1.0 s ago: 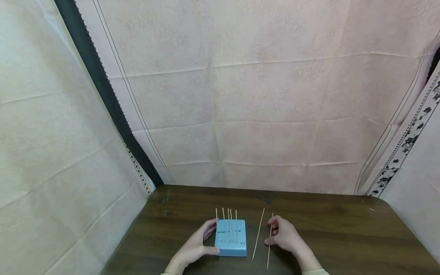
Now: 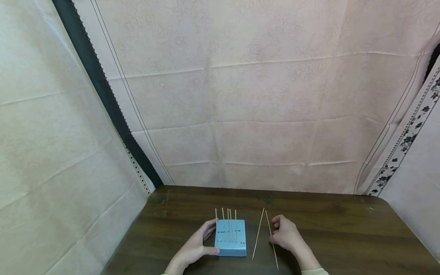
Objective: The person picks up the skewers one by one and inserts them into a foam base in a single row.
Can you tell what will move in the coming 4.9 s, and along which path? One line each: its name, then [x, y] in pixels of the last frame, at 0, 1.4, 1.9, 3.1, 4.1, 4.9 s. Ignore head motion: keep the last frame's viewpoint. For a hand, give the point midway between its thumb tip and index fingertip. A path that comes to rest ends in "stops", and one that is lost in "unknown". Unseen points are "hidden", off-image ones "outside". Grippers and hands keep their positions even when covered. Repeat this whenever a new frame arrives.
thin wooden skewer: [272, 240] [265, 216] [258, 211] [246, 220] [243, 226] [240, 227]
right hand: [271, 231] [259, 211] [254, 210] [239, 232] [239, 237] [238, 240]

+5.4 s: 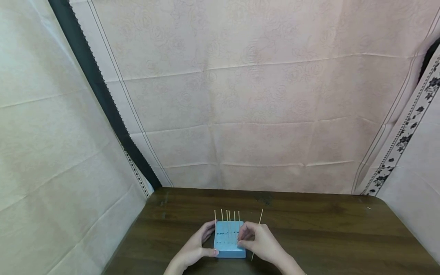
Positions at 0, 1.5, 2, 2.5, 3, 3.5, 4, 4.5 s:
right hand: [237, 241] [236, 240] [239, 239] [249, 231] [253, 233] [256, 236] [260, 237] [261, 235]

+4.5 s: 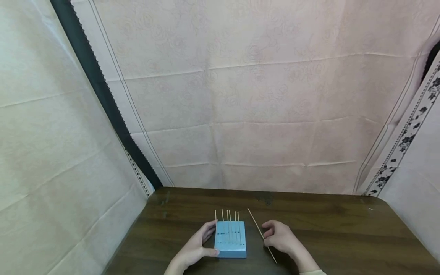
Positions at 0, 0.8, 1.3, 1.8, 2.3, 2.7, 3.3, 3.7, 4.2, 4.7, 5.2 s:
thin wooden skewer: [262, 235] [256, 211] [249, 216] [248, 219] [247, 223] [246, 227] stops
right hand: [262, 236] [249, 218] [243, 225] [242, 228] [242, 231] [242, 236] [242, 240] stops

